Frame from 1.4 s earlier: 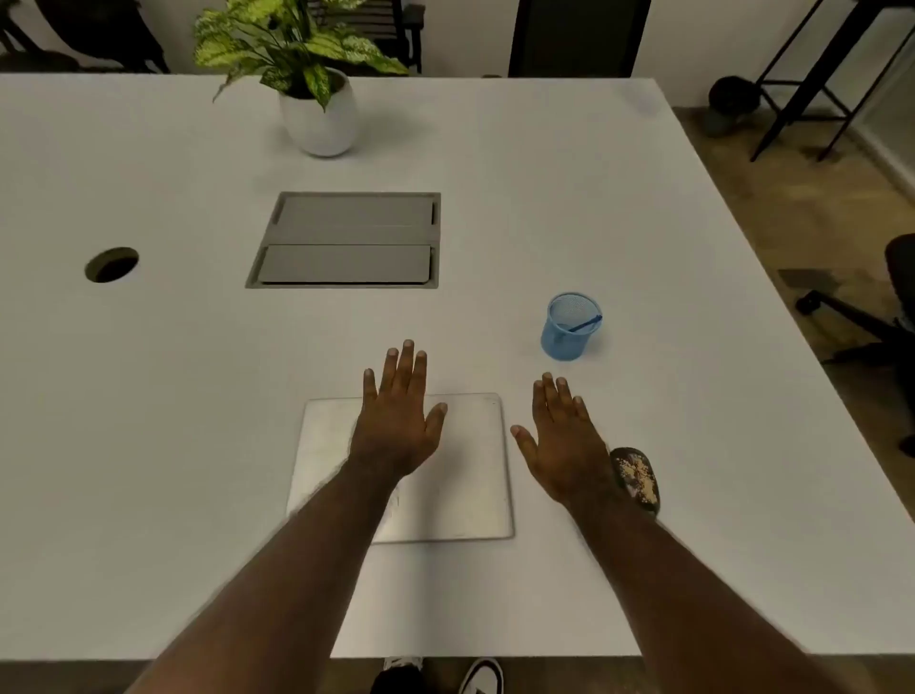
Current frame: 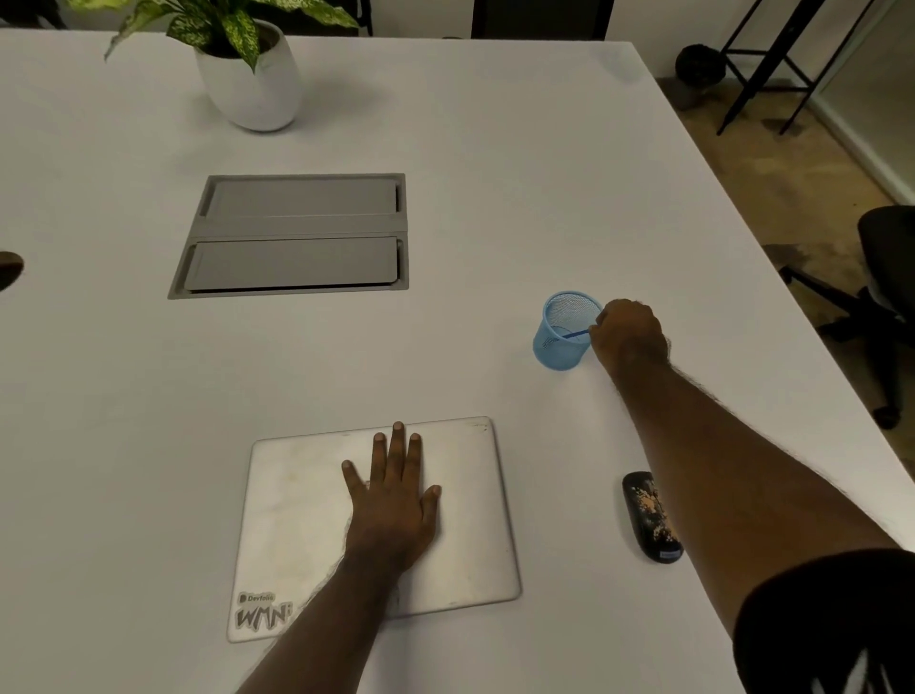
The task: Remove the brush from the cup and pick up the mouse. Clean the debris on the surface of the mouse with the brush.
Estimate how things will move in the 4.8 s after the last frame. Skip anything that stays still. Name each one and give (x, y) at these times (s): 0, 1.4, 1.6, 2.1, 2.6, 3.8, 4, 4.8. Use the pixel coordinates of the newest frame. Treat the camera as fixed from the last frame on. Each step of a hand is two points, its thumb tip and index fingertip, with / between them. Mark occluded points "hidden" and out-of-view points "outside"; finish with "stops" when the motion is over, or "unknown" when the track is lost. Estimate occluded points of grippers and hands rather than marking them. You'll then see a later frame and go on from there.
small blue brush: (579, 333) (714, 467) (715, 485) (712, 495) outside hidden hidden hidden
black computer mouse: (652, 517) (652, 517) (652, 517) (656, 518) (789, 597) outside outside outside
left hand: (432, 489)/(412, 439) (573, 494)/(589, 474) (623, 509)/(616, 487) (638, 520)/(633, 506) (772, 600)/(767, 575) outside outside outside
right hand: (601, 328)/(609, 324) (713, 498)/(701, 494) (706, 511)/(694, 508) (702, 517)/(684, 513) (867, 616)/(851, 609) unknown

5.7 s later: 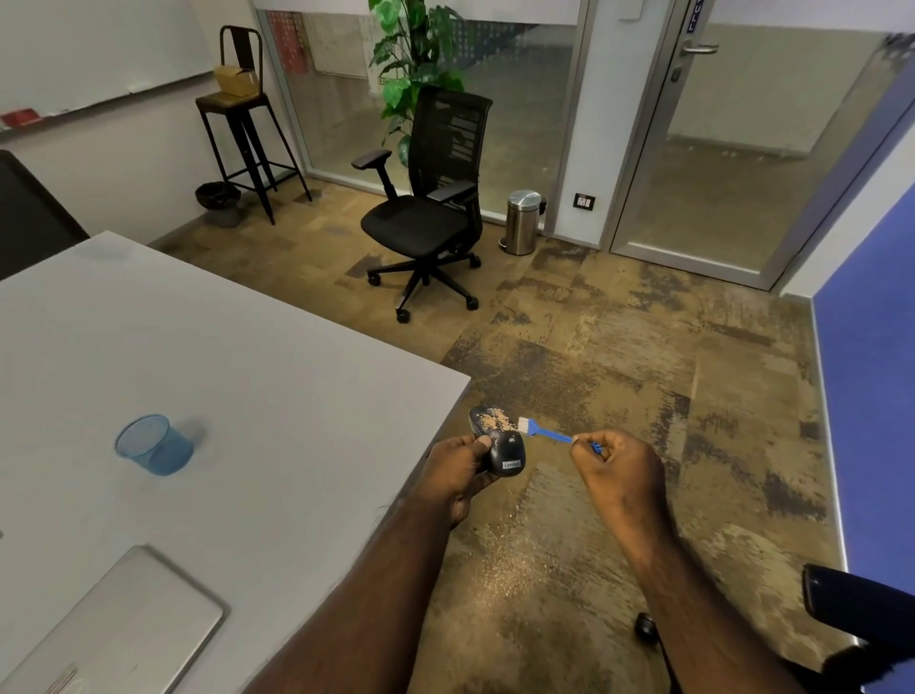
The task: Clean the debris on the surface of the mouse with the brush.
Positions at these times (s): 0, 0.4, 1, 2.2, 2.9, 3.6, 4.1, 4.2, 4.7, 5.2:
small blue brush: (559, 436) (545, 447) (540, 453) (566, 431) (558, 435) (562, 436) (553, 470) (562, 449) (562, 460) (540, 449)
right hand: (574, 442)/(573, 446) (566, 449)/(569, 457) (559, 453)/(559, 460) (582, 436)/(581, 440) (574, 435)/(574, 441) (581, 437)/(582, 443) (575, 469)/(577, 475) (582, 457)/(584, 461) (581, 466)/(583, 468) (560, 453)/(563, 457)

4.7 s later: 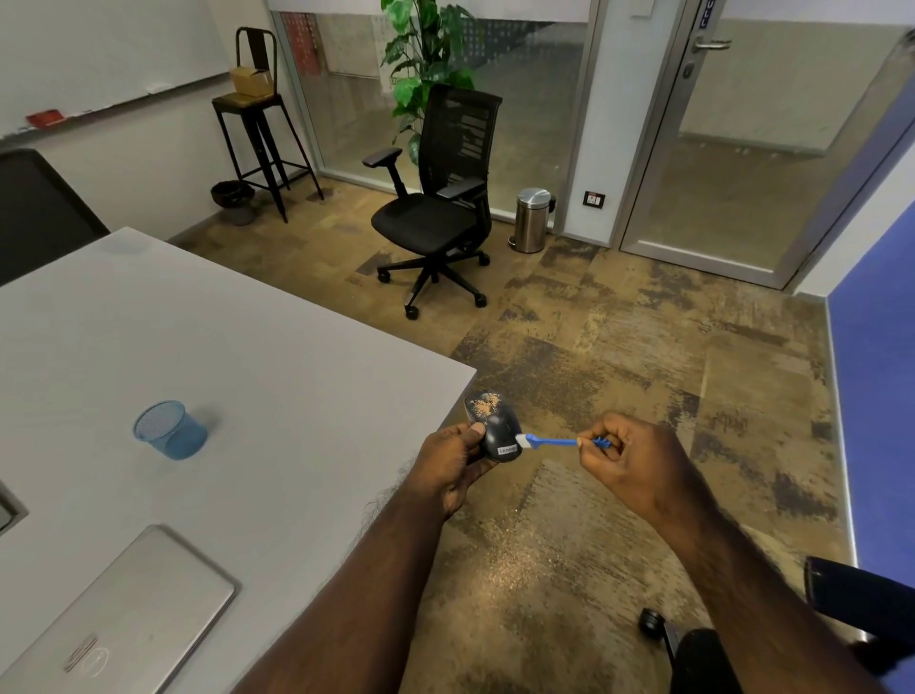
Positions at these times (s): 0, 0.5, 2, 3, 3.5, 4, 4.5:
small blue brush: (560, 442) (540, 432) (535, 423) (543, 416) (569, 415) (548, 426) (545, 429)
black computer mouse: (495, 426) (503, 435) (514, 456) (519, 459) (508, 450) (508, 448) (503, 444)
left hand: (482, 429)/(496, 432) (491, 435)/(507, 439) (502, 454)/(517, 458) (508, 457)/(523, 461) (497, 451)/(512, 454) (495, 449)/(512, 452) (490, 447)/(507, 448)
right hand: (580, 448)/(581, 450) (559, 435)/(562, 439) (550, 420)/(554, 423) (557, 412)/(560, 416) (582, 413)/(584, 418) (563, 424)/(569, 429) (563, 423)/(566, 429)

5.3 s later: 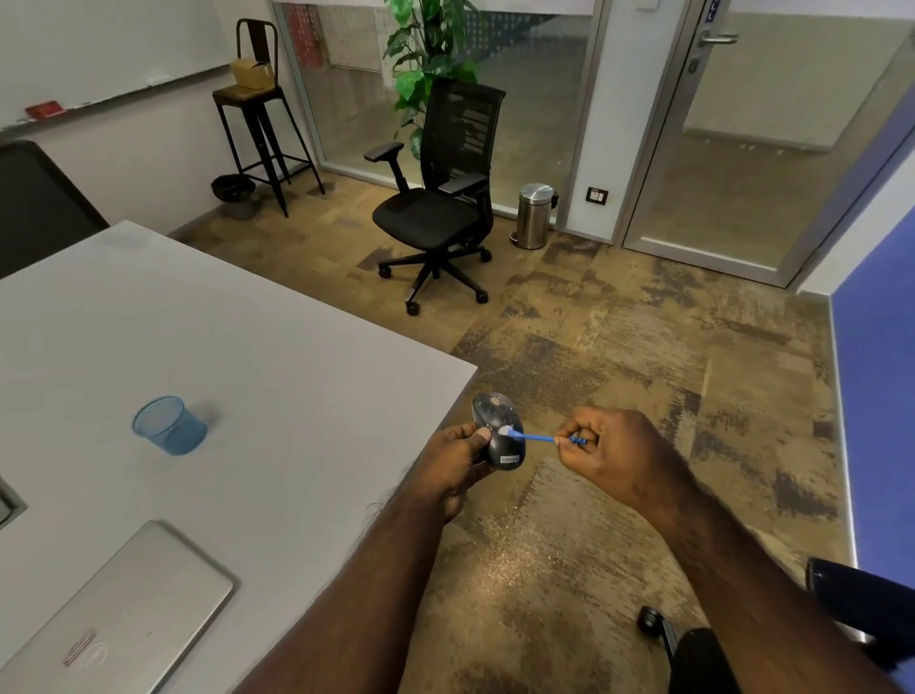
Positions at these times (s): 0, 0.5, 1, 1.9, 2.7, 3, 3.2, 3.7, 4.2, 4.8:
small blue brush: (540, 438) (547, 427) (556, 419) (572, 425) (530, 418) (528, 418) (531, 406) (566, 403) (544, 421) (542, 418)
black computer mouse: (499, 431) (496, 433) (501, 436) (497, 428) (507, 442) (511, 445) (513, 447) (511, 448) stops
left hand: (487, 433)/(505, 436) (484, 434)/(500, 436) (490, 438)/(507, 438) (486, 433)/(499, 435) (496, 444)/(511, 442) stops
right hand: (559, 446)/(561, 447) (567, 427)/(570, 429) (571, 420)/(574, 423) (593, 421)/(587, 434) (549, 407)/(548, 415) (546, 406)/(547, 413) (551, 397)/(551, 402) (583, 398)/(581, 409) (560, 416)/(563, 424) (556, 403)/(557, 410)

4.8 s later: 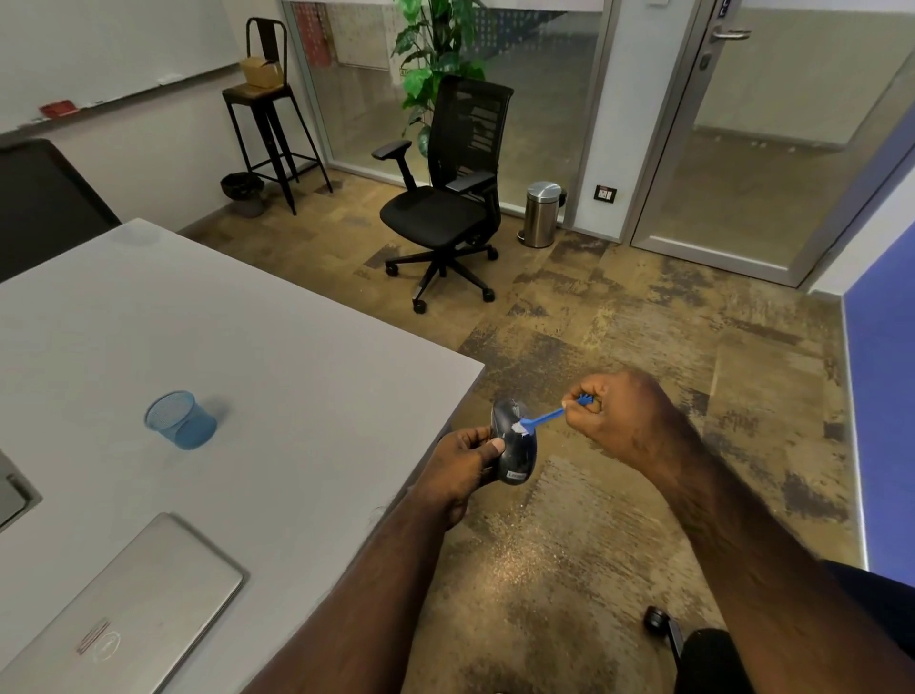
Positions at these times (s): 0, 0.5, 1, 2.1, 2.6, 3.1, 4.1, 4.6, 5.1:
small blue brush: (550, 415) (551, 404) (557, 413) (558, 407) (556, 433) (569, 400) (575, 373) (545, 403) (575, 400)
black computer mouse: (513, 441) (515, 438) (514, 437) (502, 427) (498, 415) (497, 416) (513, 427) stops
left hand: (503, 444)/(519, 442) (501, 443)/(520, 440) (498, 442)/(518, 436) (484, 433)/(503, 430) (479, 426)/(495, 423) (479, 427)/(494, 423) (496, 433)/(514, 427) (487, 428)/(510, 425) (515, 452)/(512, 431)
right hand: (565, 400)/(565, 407) (569, 398)/(566, 402) (580, 404)/(574, 411) (586, 398)/(572, 403) (582, 418)/(571, 425) (595, 394)/(586, 397) (602, 365)/(592, 373) (571, 397)/(564, 400) (594, 396)/(586, 399)

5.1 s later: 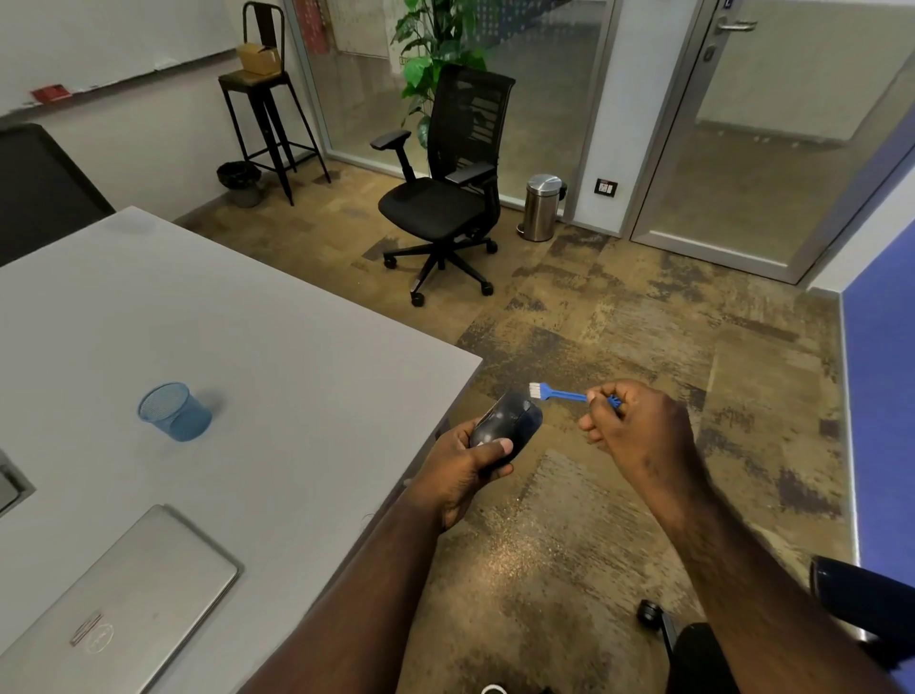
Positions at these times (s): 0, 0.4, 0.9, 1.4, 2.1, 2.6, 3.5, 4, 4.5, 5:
small blue brush: (573, 396) (556, 408) (573, 402) (526, 424) (560, 401) (571, 396) (547, 409) (566, 385) (575, 385) (550, 385)
black computer mouse: (506, 426) (504, 427) (506, 426) (504, 428) (506, 428) (502, 425) (494, 420) (499, 418) stops
left hand: (512, 448)/(509, 426) (515, 445)/(513, 424) (513, 443)/(516, 427) (515, 446)/(516, 433) (517, 447)/(518, 431) (510, 450)/(506, 423) (501, 442)/(500, 421) (503, 448)/(500, 417) (499, 441)/(493, 408) (503, 442)/(501, 411)
right hand: (593, 392)/(585, 395) (577, 400)/(572, 408) (592, 397)/(588, 403) (545, 417)/(540, 420) (578, 395)/(573, 404) (588, 386)/(582, 396) (569, 400)/(562, 403) (586, 379)/(577, 383) (594, 374)/(586, 382) (574, 377)/(565, 376)

